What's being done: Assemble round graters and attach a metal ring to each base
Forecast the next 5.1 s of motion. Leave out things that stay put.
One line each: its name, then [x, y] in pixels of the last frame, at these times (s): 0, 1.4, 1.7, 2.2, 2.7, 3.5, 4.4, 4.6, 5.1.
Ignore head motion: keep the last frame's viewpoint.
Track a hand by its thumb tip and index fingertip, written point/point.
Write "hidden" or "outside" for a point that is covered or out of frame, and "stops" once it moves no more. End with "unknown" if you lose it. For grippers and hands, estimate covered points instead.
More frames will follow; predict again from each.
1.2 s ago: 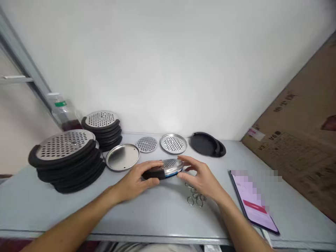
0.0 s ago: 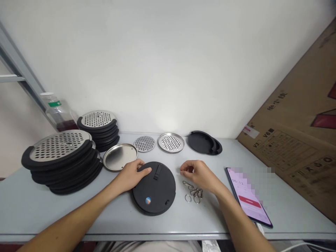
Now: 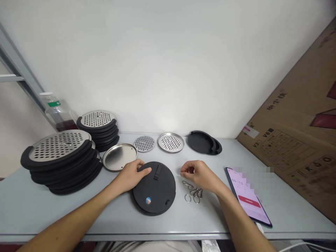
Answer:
round grater with black base: [153, 188] [158, 195] stops
small metal ring: [180, 174] [164, 161] [160, 163] [158, 166] [159, 167] stops
left hand: [151, 168]/[146, 169] [148, 162]/[146, 167] [160, 159]/[160, 163] [156, 165]/[158, 166] [155, 166]/[158, 167] [153, 169]/[158, 169] [156, 168]/[160, 172] [157, 168]/[162, 172] [157, 168]/[164, 170]
right hand: [184, 172]/[182, 174] [168, 161]/[163, 161] [162, 163]/[162, 162] [164, 167]/[160, 169] [166, 168]/[160, 169] [165, 170]/[158, 170] [165, 171]/[161, 175] [165, 171]/[162, 176] [167, 171]/[162, 173]

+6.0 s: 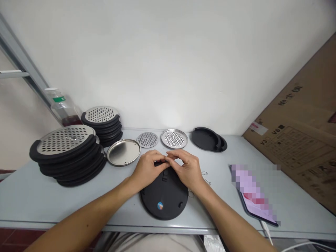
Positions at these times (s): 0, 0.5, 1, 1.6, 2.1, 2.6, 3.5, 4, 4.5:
round grater with black base: [164, 192] [163, 193] [163, 192] [150, 180] [162, 195] [162, 198] [165, 196] [167, 190] [168, 171]
small metal ring: [166, 158] [165, 157] [163, 157] [157, 148] [159, 155] [160, 158] [161, 158] [167, 155] hidden
left hand: [168, 162]/[169, 162] [165, 160]/[168, 161] [163, 156]/[165, 157] [156, 146]/[161, 150] [162, 154]/[161, 153] [163, 155]/[161, 156] [154, 148]/[157, 147] [146, 154]/[145, 152] unknown
right hand: [169, 158]/[166, 155] [166, 158]/[165, 152] [167, 169]/[162, 161] [165, 168]/[159, 158] [162, 169]/[157, 164] [162, 175]/[157, 164] [163, 169]/[160, 158] [168, 161]/[164, 152] [176, 146]/[178, 144]

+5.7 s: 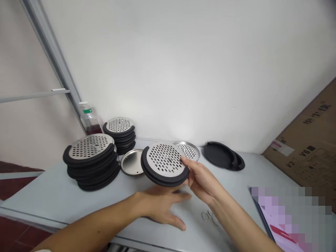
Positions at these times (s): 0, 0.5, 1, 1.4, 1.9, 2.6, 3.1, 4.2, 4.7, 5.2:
round grater with black base: [165, 164] [106, 147] [100, 144] [99, 142] [92, 144] stops
left hand: [185, 233]/[194, 197] [189, 241]/[200, 204] [192, 250]/[203, 205] outside/[207, 227] outside/[207, 224] [169, 180]/[170, 180] [151, 166]/[149, 167] unknown
right hand: [180, 157]/[176, 161] [124, 139]/[121, 141] [118, 151]/[120, 133] [117, 148]/[119, 132] [112, 153]/[115, 134] [175, 168]/[173, 164] [174, 203]/[171, 178] [182, 223]/[174, 175] unknown

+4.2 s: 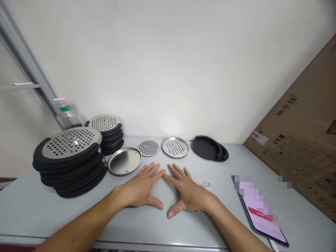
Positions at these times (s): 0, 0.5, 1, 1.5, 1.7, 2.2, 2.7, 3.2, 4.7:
shallow silver metal tray: [124, 161] [124, 161] [124, 161] [127, 159] [149, 163] [164, 185] [164, 188] [162, 190] [165, 195]
flat perforated metal disc: [148, 148] [148, 148] [148, 148] [148, 148] [148, 148] [148, 148] [148, 148] [150, 148] [167, 182]

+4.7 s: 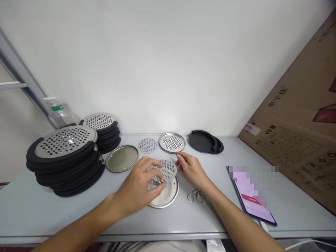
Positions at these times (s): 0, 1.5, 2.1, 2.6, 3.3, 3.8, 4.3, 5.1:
flat perforated metal disc: [162, 174] [158, 181] [160, 182] [159, 187] [161, 184] [159, 184] [159, 185] [158, 182]
left hand: [164, 182]/[163, 181] [153, 196]/[163, 168] [159, 202]/[167, 179] [159, 207]/[167, 182] [161, 204]/[168, 181] [151, 170]/[153, 169] [154, 194]/[161, 165] [153, 199]/[162, 164]
right hand: [178, 155]/[173, 157] [170, 190]/[164, 168] [175, 169]/[169, 166] [174, 171]/[169, 167] [174, 171]/[168, 169] [166, 184]/[162, 167] [170, 204]/[160, 164] [169, 196]/[162, 164]

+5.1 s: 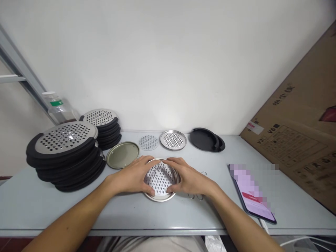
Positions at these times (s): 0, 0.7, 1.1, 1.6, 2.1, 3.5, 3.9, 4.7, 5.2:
shallow silver metal tray: [160, 180] [160, 178] [161, 181] [160, 180] [162, 181] [159, 177] [162, 177] [164, 174] [161, 178]
rimmed perforated metal lid: [173, 140] [173, 140] [173, 140] [173, 140] [172, 140] [170, 169] [162, 173] [164, 171] [160, 176]
left hand: [154, 195]/[163, 162] [154, 195]/[160, 160] [157, 196]/[163, 162] [158, 197]/[164, 162] [159, 196]/[164, 162] [148, 196]/[152, 148] [148, 194]/[156, 152] [152, 190]/[157, 158] [151, 197]/[156, 158]
right hand: [170, 192]/[163, 161] [172, 185]/[164, 159] [175, 181]/[163, 159] [175, 180]/[162, 160] [178, 152]/[174, 147] [182, 154]/[179, 156] [173, 157]/[171, 157] [174, 163]/[174, 158] [173, 198]/[167, 159]

